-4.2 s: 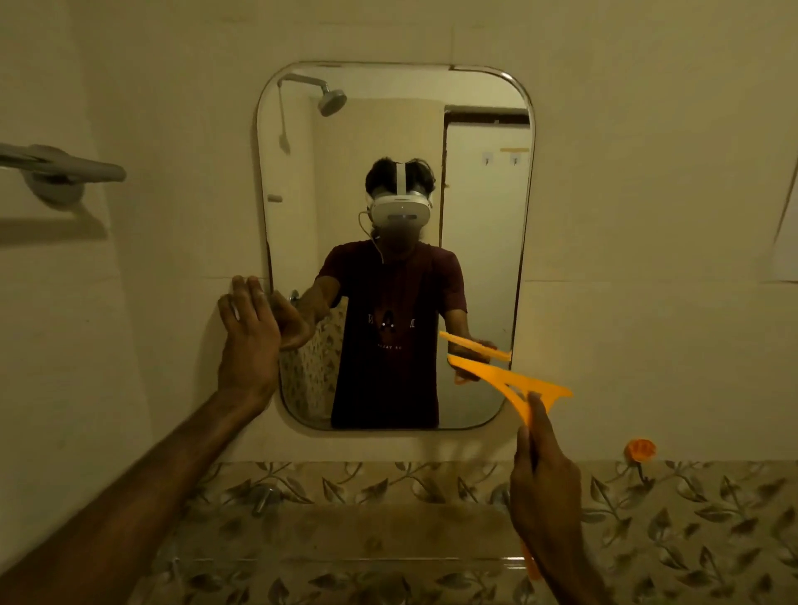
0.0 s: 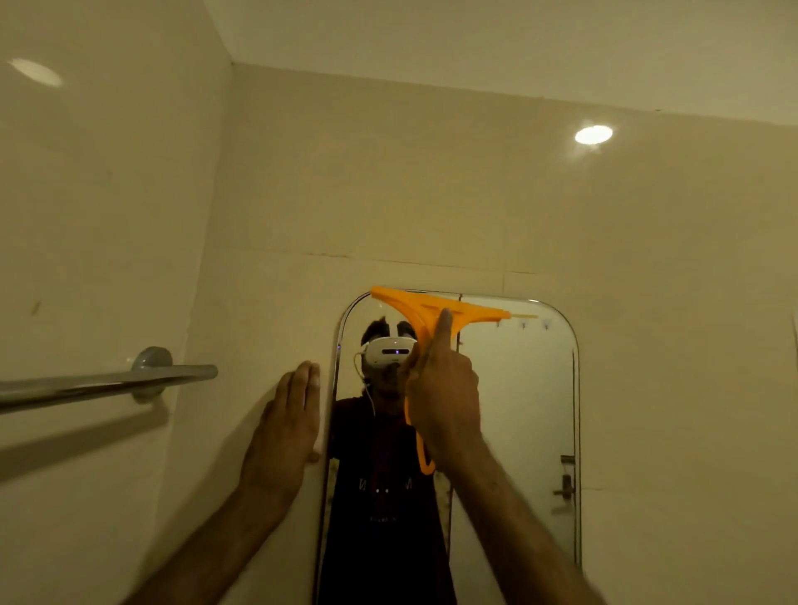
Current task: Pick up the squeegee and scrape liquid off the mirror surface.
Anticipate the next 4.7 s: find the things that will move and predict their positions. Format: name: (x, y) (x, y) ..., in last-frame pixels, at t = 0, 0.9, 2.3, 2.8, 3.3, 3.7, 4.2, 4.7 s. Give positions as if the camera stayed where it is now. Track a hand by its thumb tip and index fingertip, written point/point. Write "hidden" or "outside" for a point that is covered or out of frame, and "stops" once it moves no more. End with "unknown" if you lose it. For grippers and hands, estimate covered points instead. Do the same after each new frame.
orange squeegee: (436, 334) (428, 525) outside outside (384, 569) outside outside outside
left hand: (327, 442)/(308, 356) (318, 449)/(304, 371) (310, 461)/(304, 381) (314, 469)/(305, 382) (301, 477)/(302, 391) (289, 536)/(296, 463) (302, 550)/(304, 477) (575, 579)/(575, 568)
right hand: (416, 356)/(451, 307) (401, 557)/(438, 489) outside outside outside/(369, 550) outside outside outside

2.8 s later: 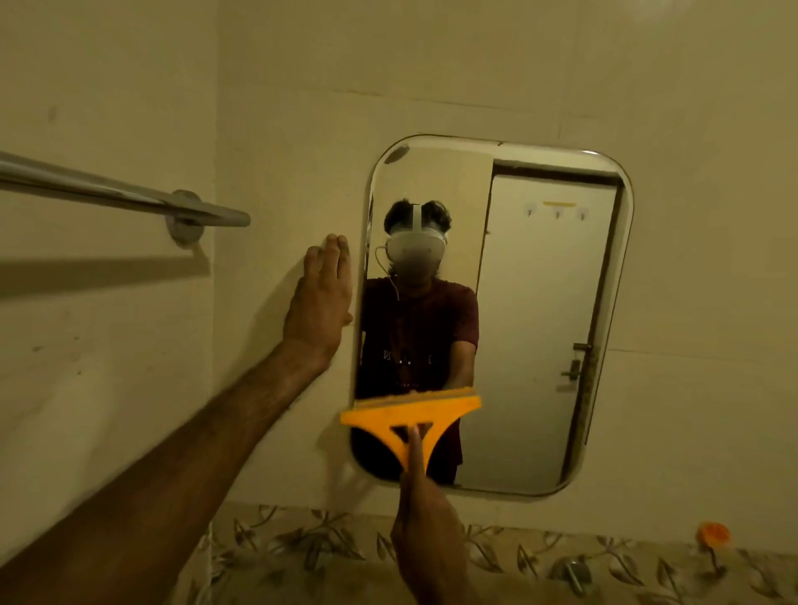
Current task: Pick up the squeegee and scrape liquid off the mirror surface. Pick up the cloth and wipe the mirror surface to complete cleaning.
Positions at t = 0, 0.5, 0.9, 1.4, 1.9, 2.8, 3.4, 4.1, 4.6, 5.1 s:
orange squeegee: (415, 447) (415, 402) (506, 497) (647, 509) (648, 538) outside outside outside outside hidden
red checked cloth: hidden hidden hidden hidden hidden outside outside outside outside (610, 472)
left hand: (350, 320)/(338, 236) (339, 326)/(335, 246) (330, 373)/(333, 313) (343, 383)/(341, 325) (594, 410)/(594, 405) outside outside outside outside (604, 434)/(600, 418)
right hand: (404, 486)/(432, 431) (422, 445)/(403, 384) (538, 553)/(493, 482) (676, 564)/(629, 486) (687, 602)/(655, 510) outside outside outside outside (653, 469)/(643, 434)

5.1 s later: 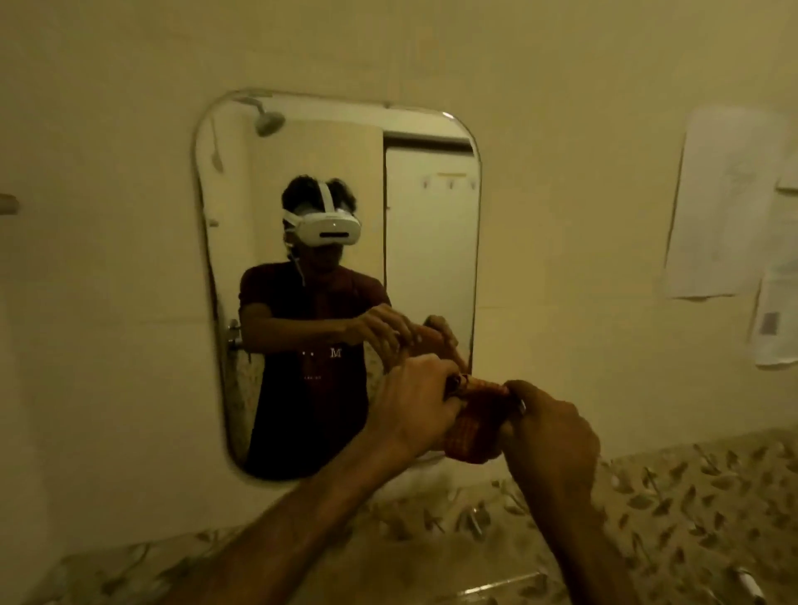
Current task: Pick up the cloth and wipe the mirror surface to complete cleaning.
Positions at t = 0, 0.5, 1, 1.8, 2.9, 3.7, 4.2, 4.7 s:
red checked cloth: (478, 422) (457, 219) (458, 162) (265, 175) (250, 179) (419, 221) (357, 251) (279, 318)
left hand: (469, 387)/(467, 373) (440, 241)/(419, 218) (181, 138)/(162, 81) (169, 217)/(150, 163) (167, 242)/(155, 182) (179, 251)/(158, 196) (180, 254)/(157, 196) (169, 257)/(154, 200)
right hand: (515, 410)/(506, 380) (459, 227)/(488, 192) (442, 151)/(489, 127) (225, 183)/(234, 123) (207, 193)/(213, 130) (401, 219)/(429, 172) (329, 253)/(359, 205) (240, 334)/(243, 281)

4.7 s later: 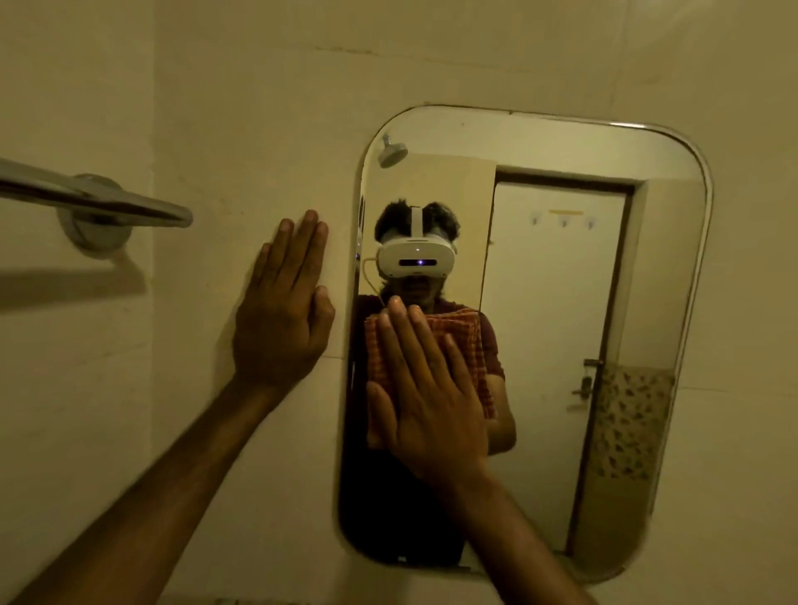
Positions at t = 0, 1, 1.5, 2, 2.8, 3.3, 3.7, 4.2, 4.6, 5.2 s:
red checked cloth: (426, 372) (625, 494) (460, 516) (383, 444) (419, 197) (556, 170) (611, 184) (664, 242) (657, 330) (508, 351)
left hand: (313, 285)/(311, 222) (325, 322)/(319, 260) (320, 320)/(312, 263) (328, 322)/(321, 265) (329, 327)/(330, 273) (334, 317)/(327, 276) (334, 320)/(329, 266) stops
right hand: (374, 382)/(386, 320) (595, 490)/(640, 451) (413, 516)/(449, 467) (338, 436)/(363, 384) (373, 190)/(381, 126) (521, 151)/(551, 88) (585, 166)/(625, 105) (647, 227)/(694, 174) (631, 326)/(679, 280) (458, 345)/(490, 288)

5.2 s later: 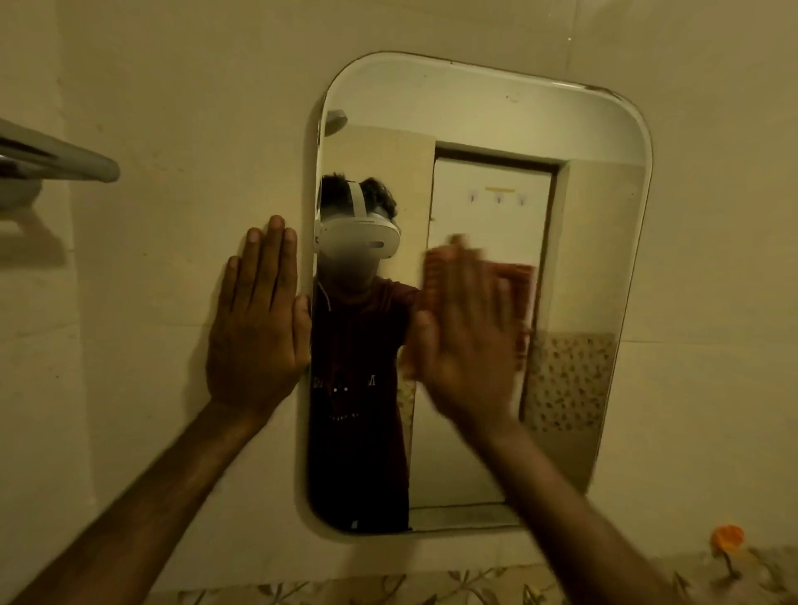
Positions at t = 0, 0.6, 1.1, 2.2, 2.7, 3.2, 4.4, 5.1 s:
red checked cloth: (474, 312) (582, 370) (482, 466) (618, 192) (547, 266) (476, 340) (443, 193) (496, 463)
left hand: (297, 293)/(280, 231) (292, 296)/(278, 233) (291, 294)/(276, 232) (294, 299)/(281, 233) (277, 316)/(255, 247) (300, 312)/(272, 242) (294, 300)/(281, 233) (295, 380)/(278, 325)
right hand: (425, 309)/(455, 250) (557, 364)/(593, 318) (440, 469)/(462, 416) (611, 175)/(657, 129) unknown

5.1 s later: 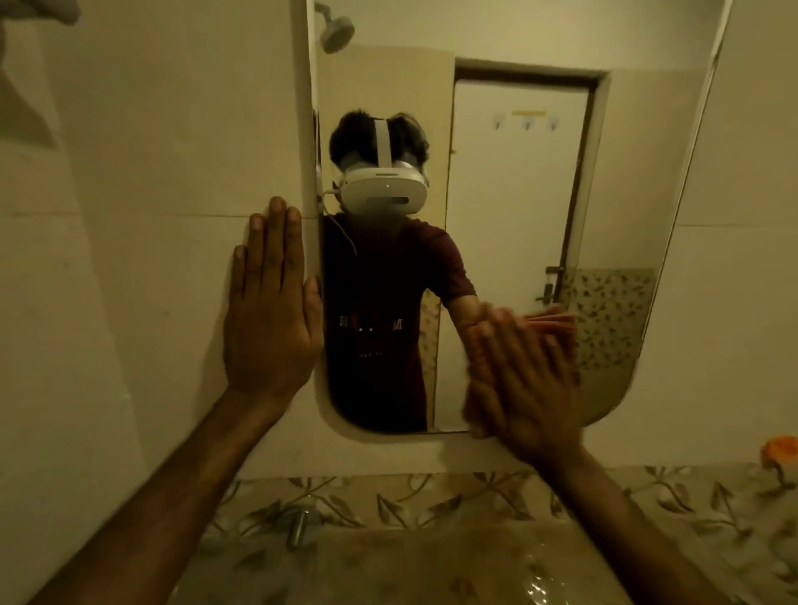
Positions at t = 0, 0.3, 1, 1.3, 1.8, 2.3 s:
red checked cloth: (524, 362) (610, 319) (618, 162) (704, 204) outside outside
left hand: (307, 275)/(283, 214) (306, 271)/(280, 203) (581, 96)/(577, 123) (735, 142)/(614, 134) outside outside
right hand: (481, 374)/(489, 318) (597, 312)/(622, 261) (791, 67)/(636, 81) (768, 182)/(733, 104) outside outside

